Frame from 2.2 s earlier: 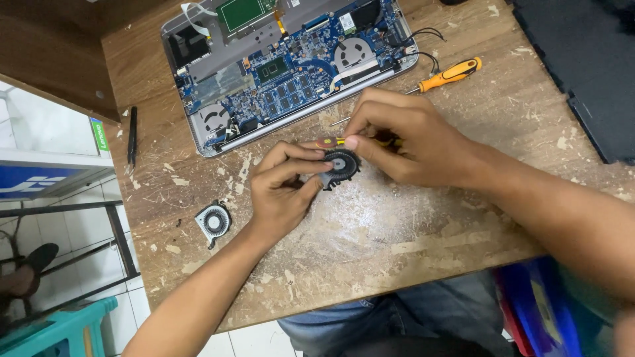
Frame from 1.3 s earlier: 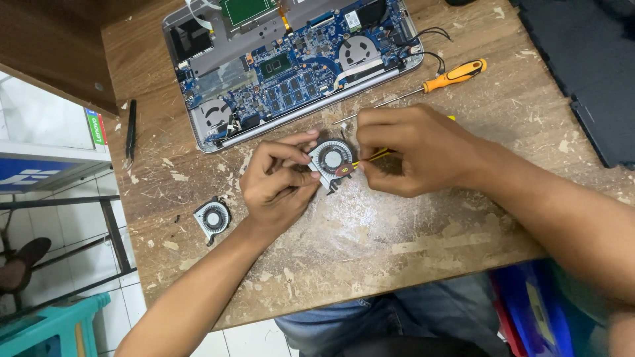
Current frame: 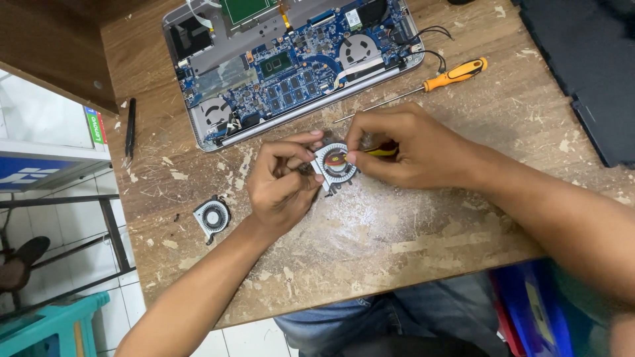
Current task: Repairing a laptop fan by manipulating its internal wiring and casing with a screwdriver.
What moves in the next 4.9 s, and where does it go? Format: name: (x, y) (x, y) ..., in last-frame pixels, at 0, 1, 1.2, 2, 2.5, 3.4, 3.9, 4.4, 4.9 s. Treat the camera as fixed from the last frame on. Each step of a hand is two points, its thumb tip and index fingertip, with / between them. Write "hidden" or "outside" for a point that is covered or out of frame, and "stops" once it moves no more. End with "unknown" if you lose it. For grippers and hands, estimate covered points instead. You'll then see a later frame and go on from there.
small laptop cooling fan: (334, 165) (336, 153) (339, 157) (340, 157) (342, 158) (342, 158) (335, 154) (331, 152) (336, 154)
yellow and red toothbrush: (381, 152) (373, 136) (368, 136) (350, 142) (347, 144) (342, 140) (340, 162) (336, 173) (377, 141)
left hand: (327, 173)/(313, 183) (336, 167)/(330, 130) (339, 168)/(334, 129) (341, 171)/(333, 131) (344, 177)/(338, 134) (348, 183)/(338, 133) (347, 186)/(336, 130) (348, 180)/(327, 134) (347, 184)/(328, 133)
right hand: (347, 161)/(352, 161) (351, 146)/(347, 138) (347, 147)/(343, 142) (353, 145)/(341, 137) (352, 148)/(343, 143) (349, 144)/(345, 135) (349, 165)/(342, 157) (344, 175)/(338, 170) (345, 149)/(346, 142)

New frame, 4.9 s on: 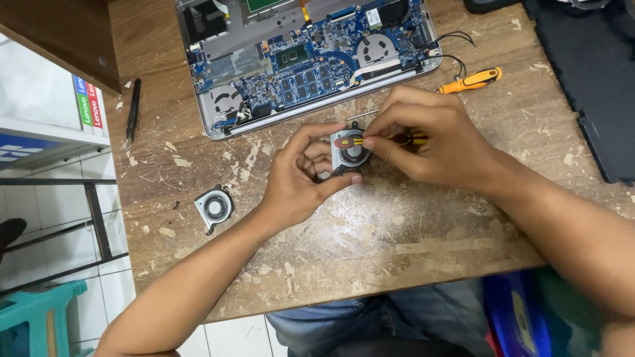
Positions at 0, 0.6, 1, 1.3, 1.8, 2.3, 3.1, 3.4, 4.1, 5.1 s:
small laptop cooling fan: (350, 151) (334, 137) (344, 149) (356, 162) (347, 148) (331, 138) (356, 156) (358, 158) (358, 157) (343, 137)
yellow and red toothbrush: (395, 140) (388, 142) (391, 128) (384, 140) (390, 128) (386, 141) (361, 140) (383, 141) (389, 142) (378, 134)
left hand: (359, 181)/(344, 129) (350, 165)/(326, 119) (352, 180)/(340, 126) (359, 191)/(355, 139) (355, 177)/(340, 128) (349, 166)/(320, 125) (362, 181)/(356, 131) (362, 186)/(358, 134) (362, 186)/(355, 134) (346, 162)/(336, 115)
right hand: (362, 145)/(364, 139) (363, 153)/(366, 142) (368, 139)/(373, 131) (361, 152)/(365, 142) (370, 139)/(373, 130) (363, 152)/(367, 146) (362, 146)/(370, 137) (365, 147)/(369, 140) (376, 154)/(375, 144) (375, 143)/(363, 130)

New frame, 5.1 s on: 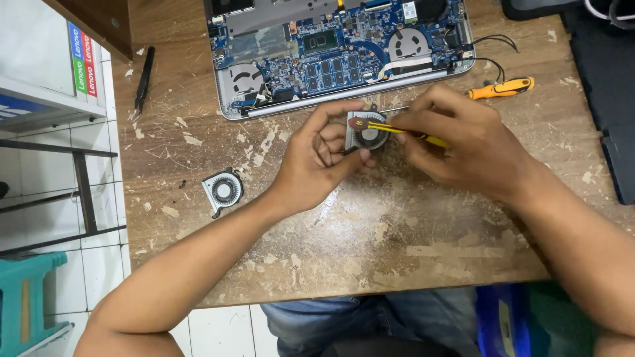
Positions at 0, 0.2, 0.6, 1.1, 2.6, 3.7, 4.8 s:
small laptop cooling fan: (367, 131) (368, 131) (367, 133) (366, 136) (369, 132) (351, 152) (357, 148)
yellow and red toothbrush: (405, 132) (391, 128) (404, 125) (399, 131) (393, 129) (411, 145) (427, 143)
left hand: (366, 157)/(362, 107) (364, 154)/(363, 110) (364, 151)/(363, 113) (372, 166)/(361, 119) (369, 154)/(367, 112) (359, 168)/(357, 133) (375, 170)/(371, 147)
right hand: (399, 140)/(389, 126) (396, 136)/(389, 121) (405, 132)/(403, 120) (403, 143)/(403, 131) (396, 141)/(395, 129) (418, 157)/(408, 147) outside

